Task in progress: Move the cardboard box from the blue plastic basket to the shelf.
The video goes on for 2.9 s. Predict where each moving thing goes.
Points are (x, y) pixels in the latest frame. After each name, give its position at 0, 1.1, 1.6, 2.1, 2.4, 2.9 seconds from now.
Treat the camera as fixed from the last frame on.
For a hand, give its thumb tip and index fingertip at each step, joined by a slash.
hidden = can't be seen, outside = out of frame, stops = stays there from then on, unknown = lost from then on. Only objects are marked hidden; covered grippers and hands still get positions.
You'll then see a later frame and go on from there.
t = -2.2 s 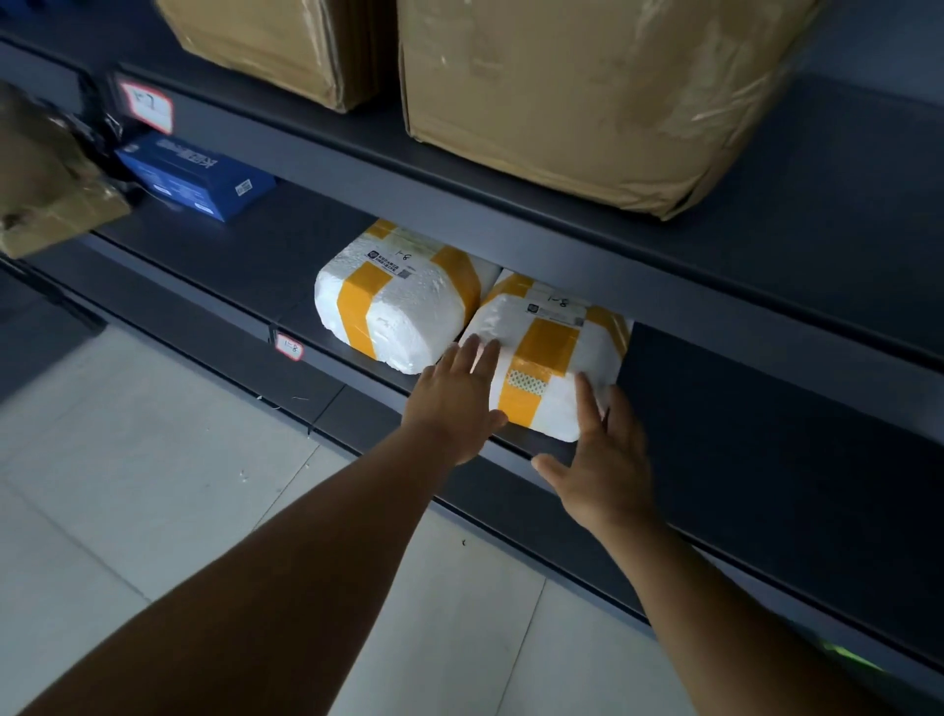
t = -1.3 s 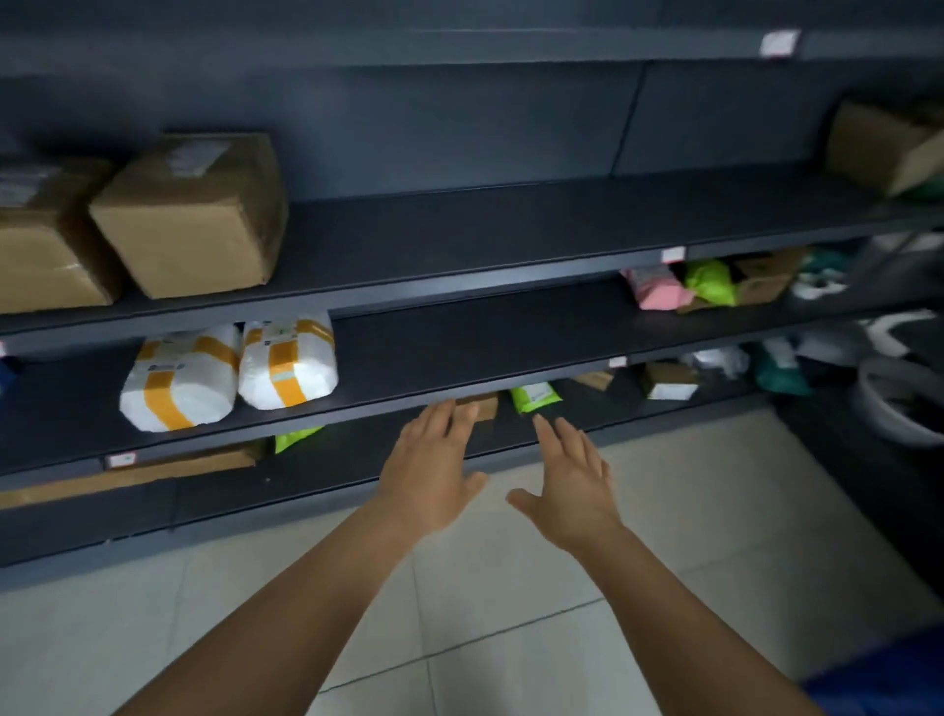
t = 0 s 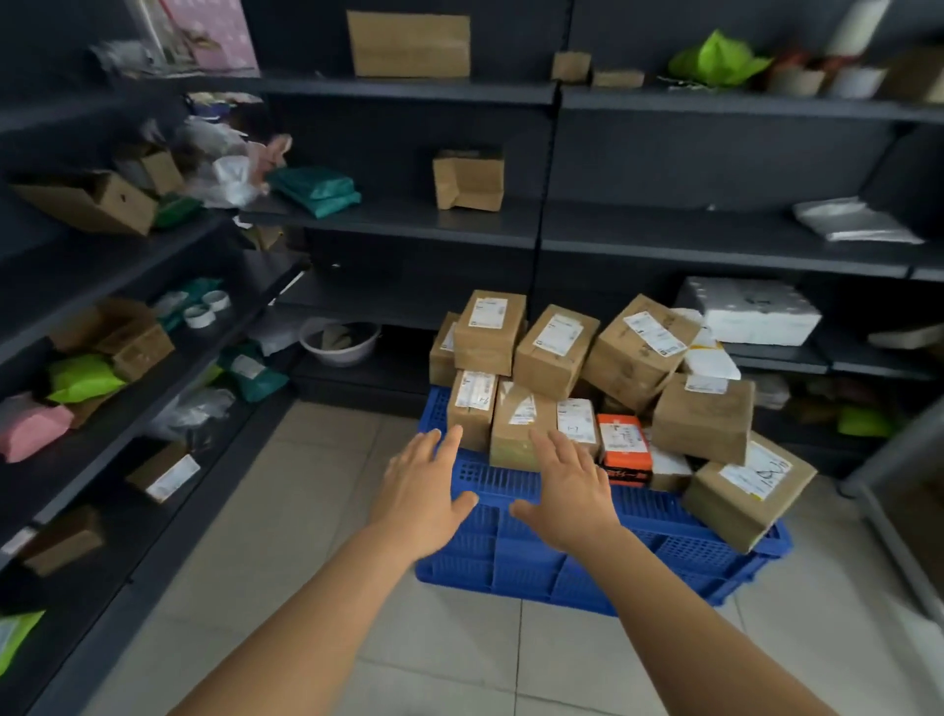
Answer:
small cardboard box with yellow-cornered label: (488, 329) (488, 329) (489, 323) (491, 328) (478, 307) (402, 278)
small cardboard box with white label: (556, 350) (556, 350) (556, 346) (551, 344) (544, 321) (478, 271)
left hand: (477, 482)/(453, 412) (496, 341)/(475, 313) (478, 326)/(452, 323) (475, 334)/(467, 326) (462, 319)/(450, 310) (398, 303)/(373, 296)
right hand: (511, 495)/(535, 419) (552, 355)/(573, 352) (555, 356)/(567, 366) (551, 356)/(563, 356) (552, 338)/(565, 334) (506, 279)/(509, 277)

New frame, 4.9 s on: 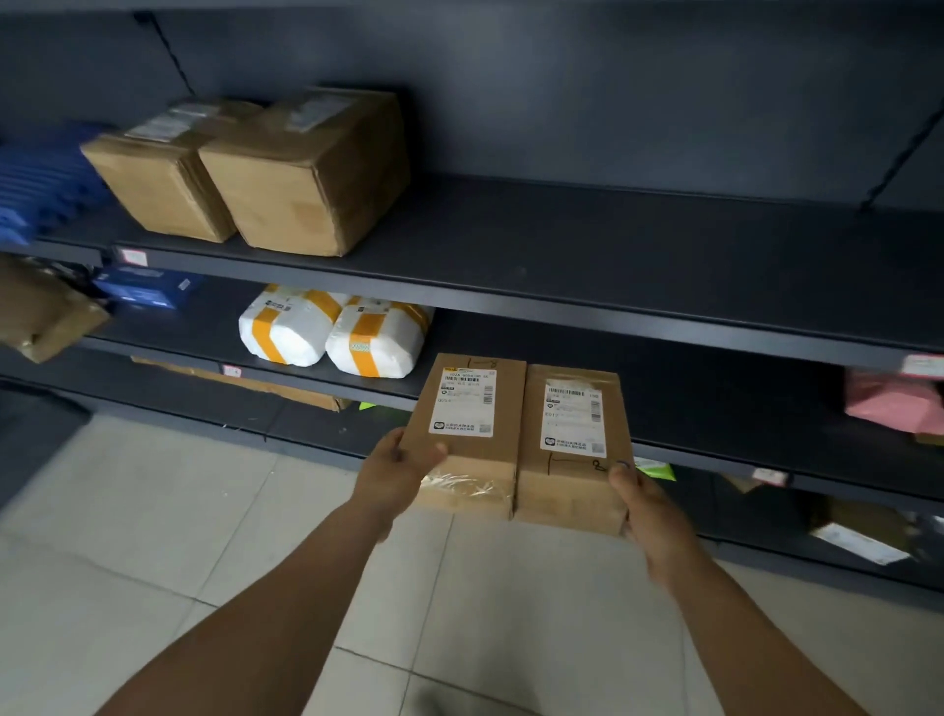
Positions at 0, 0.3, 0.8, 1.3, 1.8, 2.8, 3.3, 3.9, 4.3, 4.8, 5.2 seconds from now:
small cardboard box with yellow-cornered label: (465, 428) (462, 386) (464, 356) (462, 345) stops
small cardboard box with white label: (572, 443) (546, 399) (534, 365) (533, 352) stops
left hand: (445, 441)/(425, 428) (448, 392)/(438, 387) (453, 357)/(430, 339) (470, 410)/(450, 373) (535, 504)/(527, 425) unknown
right hand: (611, 463)/(599, 468) (575, 409)/(571, 416) (549, 370)/(556, 366) (545, 416)/(575, 395) (599, 513)/(648, 460) unknown

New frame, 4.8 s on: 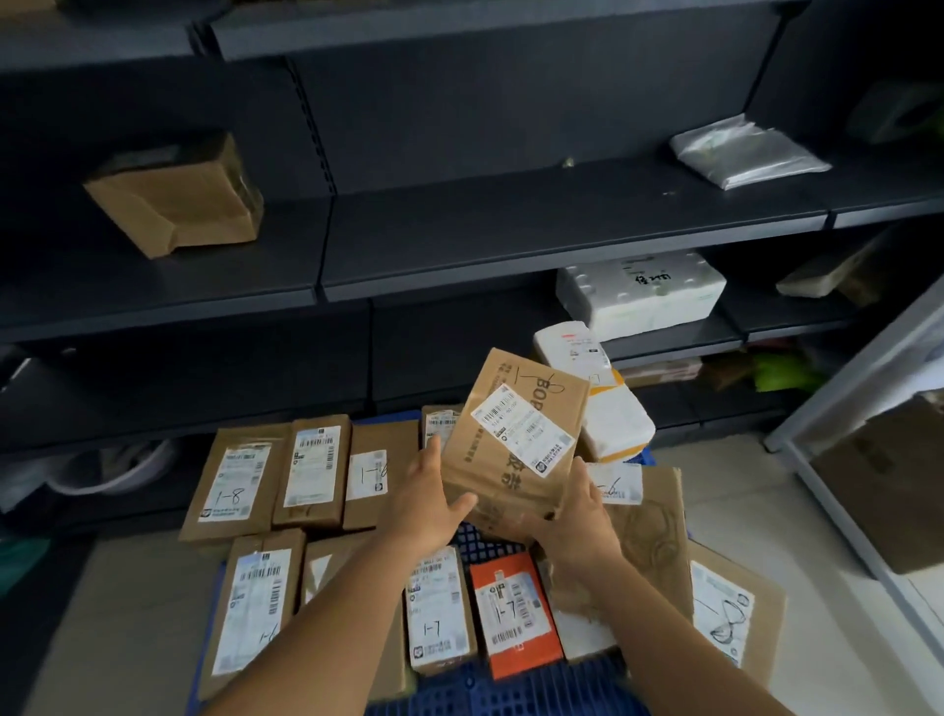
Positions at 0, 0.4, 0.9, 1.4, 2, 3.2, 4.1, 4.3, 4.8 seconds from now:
printed cardboard box with diagonal label: (515, 440) (517, 437) (410, 408) outside hidden hidden hidden hidden hidden
left hand: (476, 492)/(434, 425) (490, 493)/(452, 430) (396, 510)/(317, 440) outside unknown
right hand: (518, 515)/(566, 454) (511, 500)/(563, 441) (438, 500)/(474, 397) outside unknown

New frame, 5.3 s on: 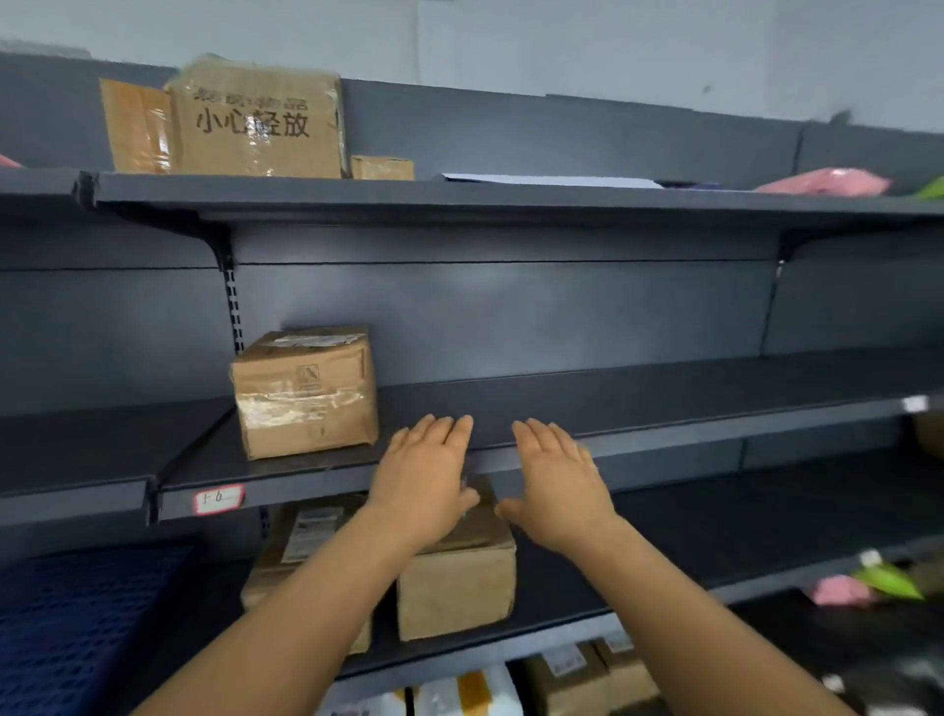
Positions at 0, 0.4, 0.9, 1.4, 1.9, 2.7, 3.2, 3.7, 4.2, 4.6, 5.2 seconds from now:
left hand: (484, 479)/(470, 398) (725, 595)/(701, 489) outside unknown
right hand: (492, 489)/(517, 404) (720, 609)/(762, 507) outside unknown

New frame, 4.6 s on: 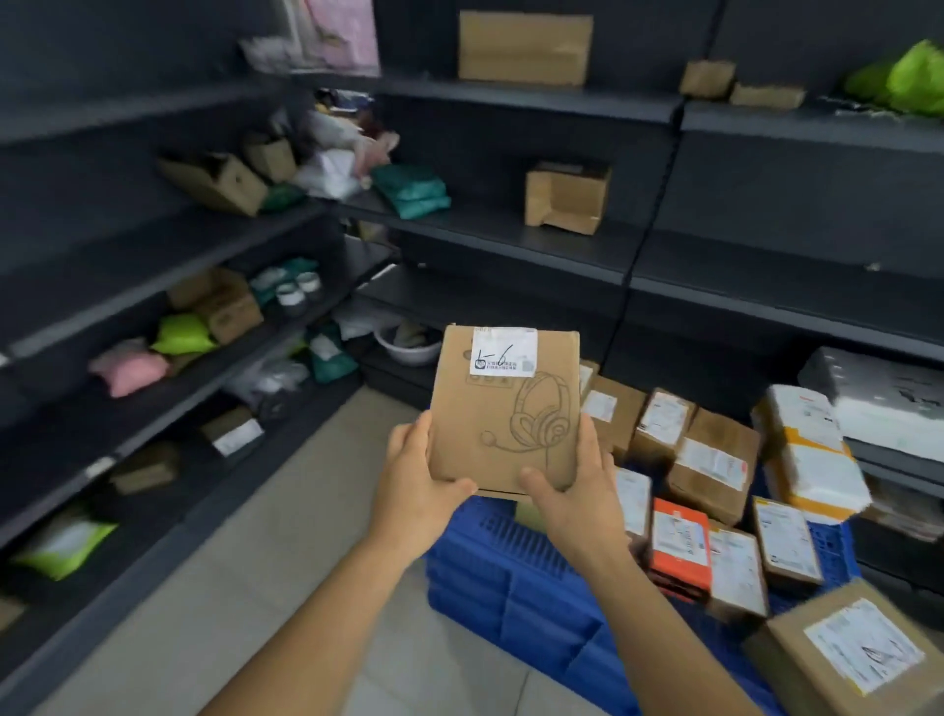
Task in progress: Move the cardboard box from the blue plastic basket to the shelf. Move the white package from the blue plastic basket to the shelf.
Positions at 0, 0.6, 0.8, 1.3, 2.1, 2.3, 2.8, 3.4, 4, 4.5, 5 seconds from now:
cardboard box with headset drawing: (506, 410) outside outside hidden hidden hidden hidden hidden hidden hidden hidden
left hand: (472, 484)/(431, 408) outside outside unknown
right hand: (526, 465)/(585, 401) outside outside outside unknown

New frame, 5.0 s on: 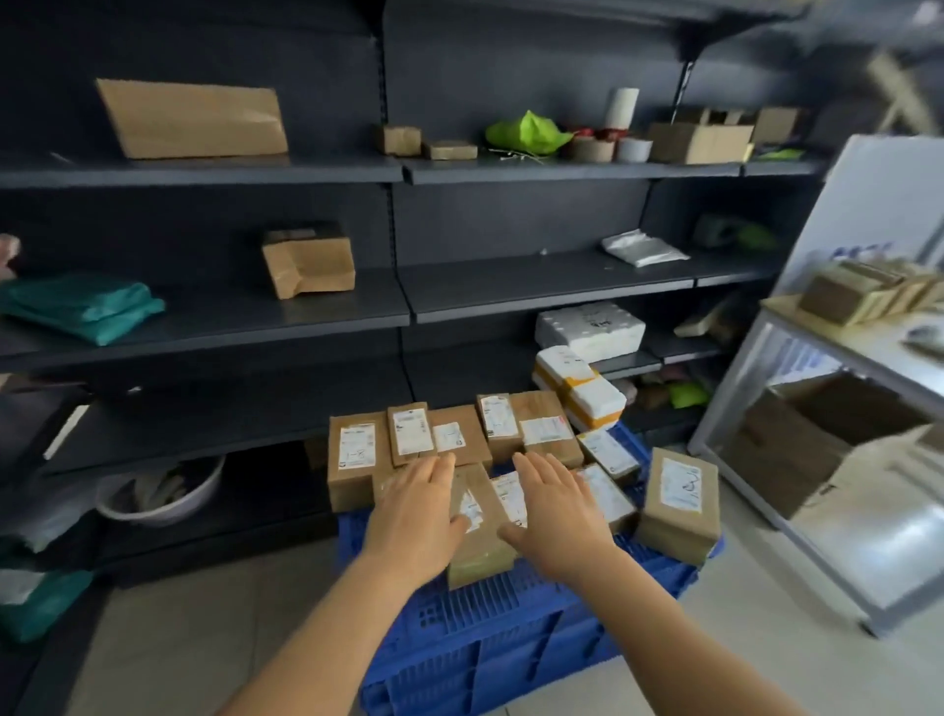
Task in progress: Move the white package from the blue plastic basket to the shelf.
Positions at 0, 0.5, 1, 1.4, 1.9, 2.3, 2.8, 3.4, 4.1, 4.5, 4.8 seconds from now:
long white package with orange band: (578, 387) (578, 387) (578, 387) (580, 384) (574, 389) (575, 368) (487, 375) outside hidden hidden hidden
left hand: (471, 503)/(453, 434) (563, 431)/(545, 383) (609, 383)/(584, 356) (604, 390)/(577, 370) (601, 404)/(573, 381) (602, 390)/(577, 358) (544, 420)/(508, 375) outside unknown
right hand: (497, 513)/(517, 437) (577, 442)/(607, 391) (621, 391)/(637, 362) (611, 390)/(624, 373) (605, 398)/(614, 380) (608, 383)/(618, 359) (547, 410)/(551, 364) outside unknown

